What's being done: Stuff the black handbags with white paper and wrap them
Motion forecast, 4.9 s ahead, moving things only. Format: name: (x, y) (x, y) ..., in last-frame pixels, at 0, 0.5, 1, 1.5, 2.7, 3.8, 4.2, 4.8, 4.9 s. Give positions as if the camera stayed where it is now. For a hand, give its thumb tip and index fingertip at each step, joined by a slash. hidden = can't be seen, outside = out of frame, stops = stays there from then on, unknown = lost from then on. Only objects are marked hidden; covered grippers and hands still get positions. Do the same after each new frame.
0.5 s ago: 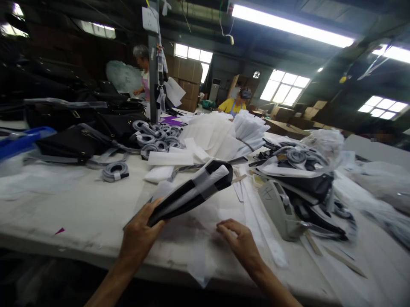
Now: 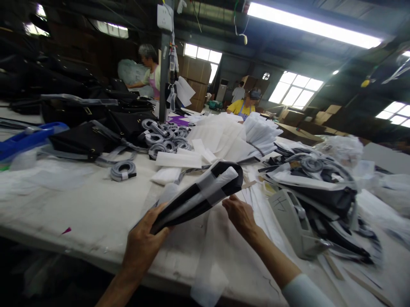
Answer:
black handbag wrapped in white foam: (195, 196) (198, 199) (210, 209) (213, 218) (226, 225) stops
translucent white wrapping strip: (213, 247) (215, 240) (217, 250) (206, 267) (209, 185) (208, 235) (210, 219) stops
left hand: (167, 222)/(166, 204) (166, 223)/(166, 206) (173, 228)/(181, 212) (188, 238)/(200, 227) (202, 242)/(213, 230) (199, 241)/(210, 229) (198, 252)/(210, 232) (203, 241)/(213, 237) (205, 244)/(213, 237)
right hand: (225, 203)/(222, 208) (221, 187)/(218, 184) (203, 289)/(203, 281) (225, 243)/(227, 253) (207, 182)/(210, 183) (215, 247)/(207, 241) (210, 245)/(206, 239) (209, 242)/(207, 246) (209, 243)/(206, 245)

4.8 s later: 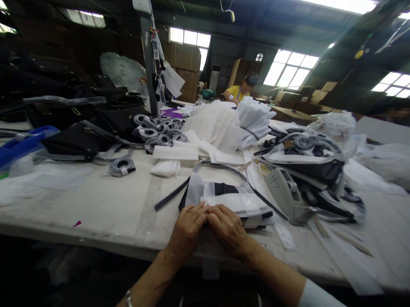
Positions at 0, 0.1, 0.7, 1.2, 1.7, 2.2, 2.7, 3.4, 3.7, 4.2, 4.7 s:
translucent white wrapping strip: (209, 199) (209, 199) (208, 201) (211, 250) (208, 251) (208, 207) stops
left hand: (203, 219)/(211, 214) (205, 220)/(212, 214) (206, 224)/(213, 219) (205, 222)/(211, 222) (205, 223)/(212, 223) (205, 223)/(212, 215) (203, 208)/(205, 214) (214, 228)/(218, 214) (216, 226)/(219, 213) (212, 228)/(218, 214) (209, 231)/(219, 216)
right hand: (209, 219)/(207, 223) (208, 220)/(206, 222) (214, 227)/(210, 225) (217, 262)/(206, 256) (217, 268)/(205, 270) (210, 210)/(210, 215) (209, 205)/(211, 207) (209, 205)/(210, 205) (212, 197)/(210, 193) (319, 197)/(316, 203) (308, 194)/(309, 200)

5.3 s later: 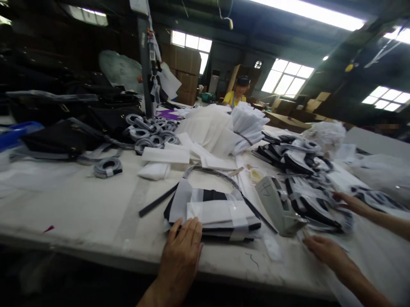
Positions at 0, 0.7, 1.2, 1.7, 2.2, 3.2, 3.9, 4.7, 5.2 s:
piece of clear tape: (301, 234) (187, 213) (188, 213) (192, 217) (195, 210) stops
left hand: (199, 238)/(204, 224) (195, 239)/(202, 225) (194, 241)/(201, 225) (193, 239)/(202, 223) (195, 237)/(202, 224) (189, 205)/(188, 201) (194, 198)/(189, 198) (188, 203)/(193, 198) (193, 206)/(196, 198)
right hand: (300, 241)/(310, 253) (196, 221)/(199, 217) (196, 217)/(195, 214) (193, 216)/(192, 204) (222, 178)/(223, 177) (244, 225)/(246, 210) (240, 232)/(247, 220) (250, 212)/(241, 205) (245, 215)/(242, 212)

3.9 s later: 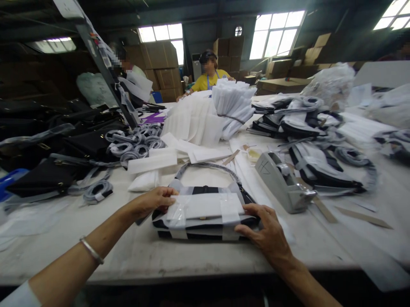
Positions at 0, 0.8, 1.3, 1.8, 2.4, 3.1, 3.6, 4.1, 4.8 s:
left hand: (179, 203)/(178, 202) (175, 209)/(184, 201) (178, 212)/(186, 200) unknown
right hand: (237, 224)/(244, 208) (242, 201)/(236, 194) (238, 205)/(237, 201) (241, 204)/(243, 206) (259, 239)/(250, 220) (248, 214)/(237, 200) (245, 216)/(239, 201) (246, 214)/(244, 203) (265, 255)/(249, 243)

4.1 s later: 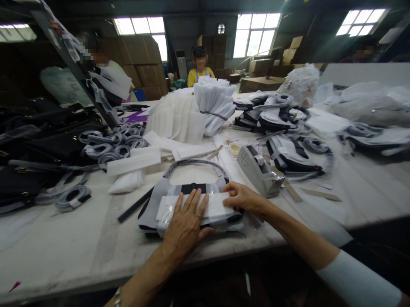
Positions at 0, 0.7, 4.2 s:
black handbag wrapped in white foam: (191, 207) (197, 209) (201, 213)
left hand: (208, 225)/(208, 196) (201, 245)/(213, 224) (115, 179)/(118, 180)
right hand: (225, 203)/(224, 193) (242, 237)/(227, 228) (206, 121)/(208, 118)

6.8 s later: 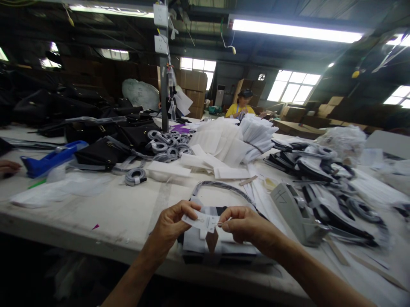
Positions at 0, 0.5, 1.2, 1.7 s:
brown and white hang tag with string: (208, 229) (211, 244) (200, 247) (197, 235)
left hand: (197, 220)/(195, 221) (189, 210)/(196, 207) (210, 230)/(212, 231) (211, 223)/(211, 228)
right hand: (222, 227)/(222, 228) (216, 236)/(217, 237) (222, 244)/(222, 243) (218, 201)/(216, 213)

